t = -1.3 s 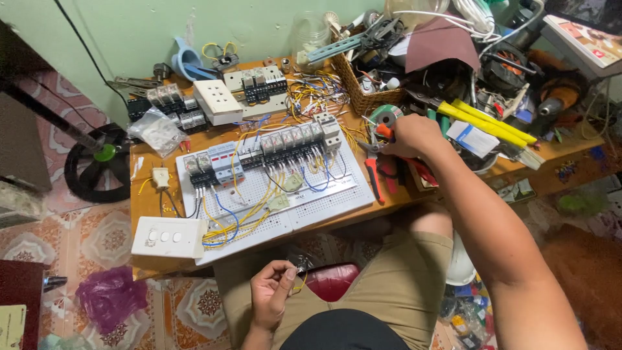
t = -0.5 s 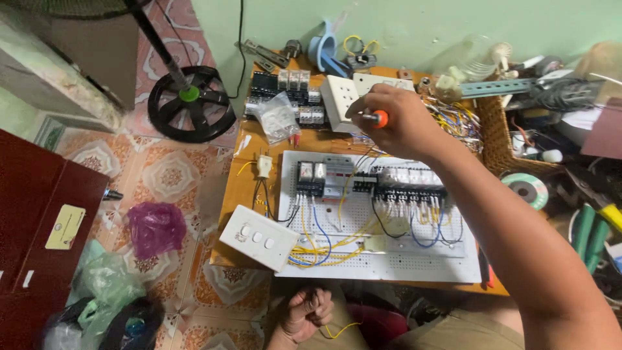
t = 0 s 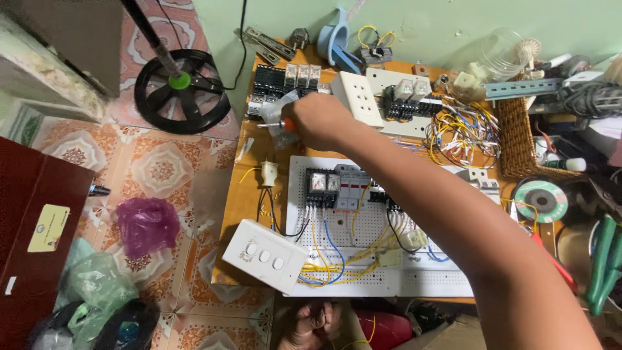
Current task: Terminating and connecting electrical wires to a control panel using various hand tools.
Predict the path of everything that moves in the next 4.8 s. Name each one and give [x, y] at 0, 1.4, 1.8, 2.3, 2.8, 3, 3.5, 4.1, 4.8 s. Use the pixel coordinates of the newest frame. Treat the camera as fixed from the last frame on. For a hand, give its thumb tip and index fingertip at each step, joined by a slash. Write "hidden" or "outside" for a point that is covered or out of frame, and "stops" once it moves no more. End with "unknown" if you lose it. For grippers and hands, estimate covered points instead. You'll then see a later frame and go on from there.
orange and blue screwdriver: [287, 124] [549, 240] [531, 339] outside outside outside outside outside outside
short yellow wire: [362, 341] outside outside outside outside outside outside outside outside
left hand: [324, 316]/[325, 324] [333, 321]/[336, 322] [353, 326]/[357, 323] outside outside outside outside outside outside
right hand: [305, 125]/[300, 129] [481, 227]/[480, 232] [491, 325]/[481, 319] outside outside outside outside outside outside

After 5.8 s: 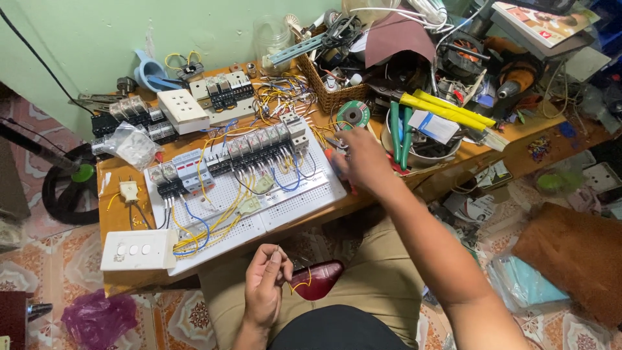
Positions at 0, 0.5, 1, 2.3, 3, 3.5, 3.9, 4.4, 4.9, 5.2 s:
short yellow wire: [300, 284] [302, 288] [304, 287] [310, 284] [299, 271] [281, 281] [284, 285] [292, 270] [290, 273] [288, 275]
yellow-handled crimping pliers: [432, 105] [428, 102] [425, 98] [323, 219] [317, 214] [347, 215] [356, 251] [350, 248] [345, 250] [346, 250]
small metal crimp terminal: [280, 250] [283, 251] hidden hidden hidden [289, 271] [289, 278] [296, 257] stops
left hand: [278, 255]/[284, 260] [280, 257]/[288, 262] [275, 263]/[283, 266] [299, 256]/[301, 258] [298, 261]/[296, 244] [274, 261]/[277, 244] [277, 268]/[282, 252] [287, 267]/[292, 253] stops
right hand: [333, 154]/[335, 135] [440, 114]/[446, 100] [435, 109]/[439, 89] [303, 252]/[307, 257] [297, 250]/[303, 254] [341, 236]/[338, 241] [366, 268]/[346, 232] [366, 267]/[340, 230] [369, 268]/[338, 231] [372, 262]/[340, 229]

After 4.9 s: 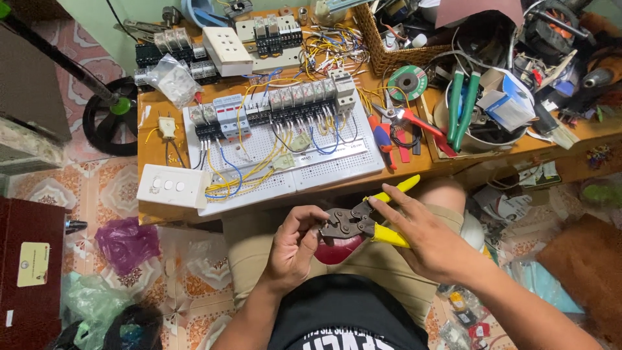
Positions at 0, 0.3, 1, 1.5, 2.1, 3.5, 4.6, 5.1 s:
short yellow wire: [319, 234] [316, 235] [316, 239] [324, 241] [325, 244] [321, 246] [295, 211] [296, 199]
yellow-handled crimping pliers: [374, 222] [374, 222] [376, 223] [382, 226] [374, 230] [373, 254] [504, 82] [515, 89]
small metal crimp terminal: [326, 223] [324, 224] hidden hidden hidden [327, 231] [310, 205] [307, 194]
left hand: [316, 229]/[326, 218] [315, 230]/[324, 218] [316, 234]/[325, 222] [322, 235]/[331, 225] [321, 231]/[329, 220] [319, 237]/[326, 216] [288, 213]/[285, 203] [290, 201]/[287, 197]
right hand: [397, 245]/[373, 201] [401, 239]/[374, 200] [408, 231]/[378, 197] [392, 233]/[387, 205] [391, 245]/[375, 221] [386, 278]/[366, 248] [534, 110]/[532, 79] [422, 161]/[418, 148]

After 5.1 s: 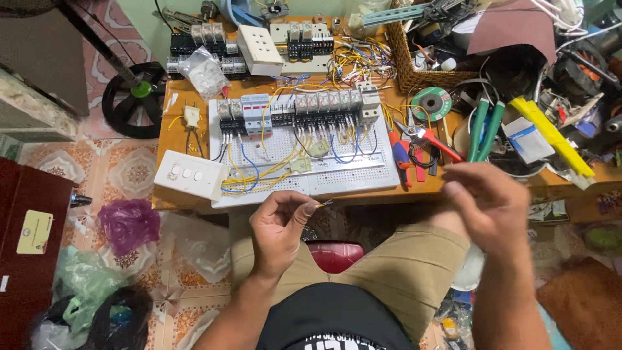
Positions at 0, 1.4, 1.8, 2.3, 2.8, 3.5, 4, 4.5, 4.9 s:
short yellow wire: [317, 206] [334, 230] [332, 229] [335, 231] [327, 216] [327, 225] [334, 235] [330, 238] [324, 225]
small metal crimp terminal: [328, 202] hidden hidden hidden [337, 212] hidden hidden hidden hidden
left hand: [312, 207]/[308, 202] [338, 228]/[336, 223] [336, 228]/[335, 220] [341, 229]/[340, 223] [326, 217]/[327, 216] [332, 219]/[334, 218] [339, 230]/[340, 227] [340, 236]/[340, 232] [322, 228]/[327, 224]
right hand: [446, 185]/[443, 172] [347, 226]/[349, 224] [348, 230]/[348, 229] [347, 226]/[347, 228] [348, 212]/[346, 214] [339, 222]/[336, 223] [348, 226]/[351, 238] [347, 234]/[344, 236] [350, 216]/[349, 222]

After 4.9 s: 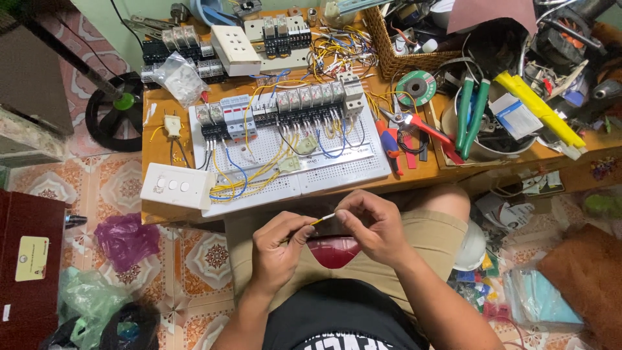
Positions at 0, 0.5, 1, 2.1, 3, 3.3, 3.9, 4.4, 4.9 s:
short yellow wire: [314, 223] [261, 270] [257, 214] [284, 144] [277, 156] [289, 162] [283, 160] [277, 160] [279, 156]
pale green connector block: [289, 165] [289, 165] [289, 165] [289, 165] [292, 162] [301, 148] [300, 152] [296, 146] [295, 145]
small metal crimp terminal: hidden [230, 221] [167, 164] hidden hidden hidden hidden hidden hidden
small white wire sleeve: [328, 217] [229, 227] [168, 171] hidden hidden hidden hidden hidden hidden
left hand: [312, 227]/[316, 222] [235, 243]/[239, 234] [177, 185]/[188, 178] [287, 142]/[289, 137] [285, 144]/[284, 143] [290, 146]/[290, 148] [299, 156]/[293, 157] [291, 153]/[282, 148] [290, 152]/[283, 140]
right hand: [339, 212]/[339, 217] [290, 253]/[279, 227] [326, 225]/[316, 227] [303, 139]/[297, 134] [300, 161]/[300, 153] [311, 145]/[313, 141] [313, 148]/[310, 146] stops

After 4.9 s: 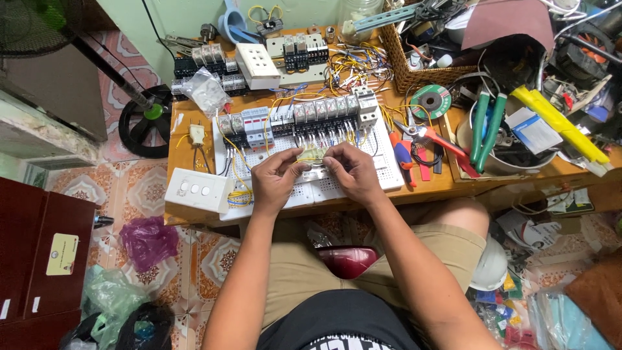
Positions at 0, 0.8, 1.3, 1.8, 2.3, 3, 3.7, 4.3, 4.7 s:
short yellow wire: [295, 166] [295, 162] [296, 163] [291, 170] [292, 172] [287, 175] [296, 183] [205, 267] [240, 284]
pale green connector block: [311, 157] [312, 155] [313, 155] [310, 157] [314, 157] [312, 161] [303, 161] [132, 240] [241, 251]
left hand: [307, 163]/[300, 151] [303, 160]/[297, 148] [304, 161]/[298, 148] [307, 169]/[300, 149] [310, 166]/[306, 151] [306, 167]/[304, 156] [298, 169]/[296, 159] [144, 250]/[96, 227] [238, 263]/[230, 243]
right hand: [324, 157]/[323, 161] [328, 153]/[327, 157] [328, 154]/[327, 158] [325, 156]/[322, 160] [326, 163]/[326, 160] [322, 166]/[319, 167] [312, 168]/[310, 169] [331, 144]/[328, 139] [349, 154]/[343, 150]

